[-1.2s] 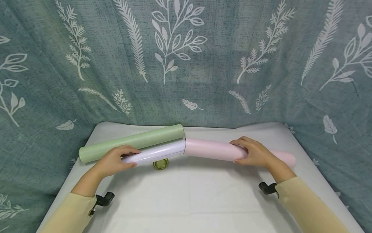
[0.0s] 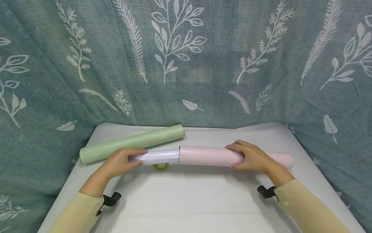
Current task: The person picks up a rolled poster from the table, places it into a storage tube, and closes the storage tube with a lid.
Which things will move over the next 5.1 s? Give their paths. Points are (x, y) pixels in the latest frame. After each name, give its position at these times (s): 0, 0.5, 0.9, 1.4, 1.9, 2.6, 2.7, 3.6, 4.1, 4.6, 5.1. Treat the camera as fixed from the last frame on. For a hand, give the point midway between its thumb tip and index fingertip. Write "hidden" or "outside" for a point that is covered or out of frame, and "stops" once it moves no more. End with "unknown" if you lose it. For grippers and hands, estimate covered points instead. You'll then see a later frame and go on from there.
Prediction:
left hand: (151, 156) (154, 156) (159, 157) (163, 157) (167, 157) (166, 156) (164, 155) (152, 153) (156, 154) (161, 156) (163, 156)

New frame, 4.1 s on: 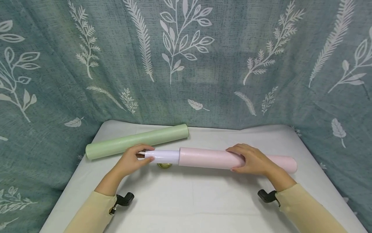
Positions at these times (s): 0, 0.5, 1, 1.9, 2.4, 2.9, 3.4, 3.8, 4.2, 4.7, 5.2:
white rolled poster: (166, 157) (167, 158) (169, 158) (174, 156) (175, 156) (176, 156) hidden hidden hidden hidden hidden
gold metal lid: (164, 165) (164, 165) (164, 165) (164, 165) (164, 165) (164, 165) (164, 165) (164, 165) (164, 165) (164, 165) (166, 158)
left hand: (160, 153) (166, 154) (167, 155) (174, 153) (179, 153) (181, 154) (182, 154) (176, 155) (172, 153) (172, 155) (174, 159)

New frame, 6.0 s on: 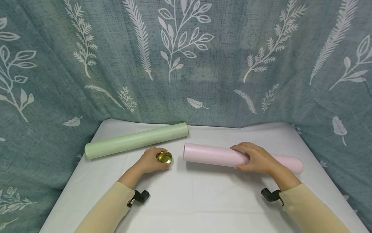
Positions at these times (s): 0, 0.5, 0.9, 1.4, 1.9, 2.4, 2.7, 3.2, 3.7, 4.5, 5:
pink storage tube: (242, 159) (242, 159) (241, 159) (239, 160) stops
gold metal lid: (164, 158) (166, 157) (168, 156) (172, 153) (176, 154) (178, 155) stops
left hand: (174, 157) (174, 155) (175, 154) (178, 152) (181, 152) (183, 154) stops

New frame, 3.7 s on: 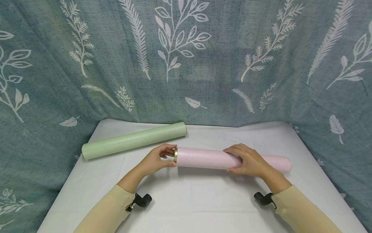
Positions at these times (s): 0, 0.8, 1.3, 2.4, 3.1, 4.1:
pink storage tube: (234, 161) (234, 161) (235, 161) (234, 162) (237, 158) (247, 150)
gold metal lid: (176, 155) (177, 155) (177, 155) (176, 158) (178, 153) (190, 143)
left hand: (182, 154) (184, 154) (184, 153) (183, 155) (184, 152) (170, 149)
right hand: (228, 160) (229, 160) (230, 160) (228, 161) (231, 157) (240, 148)

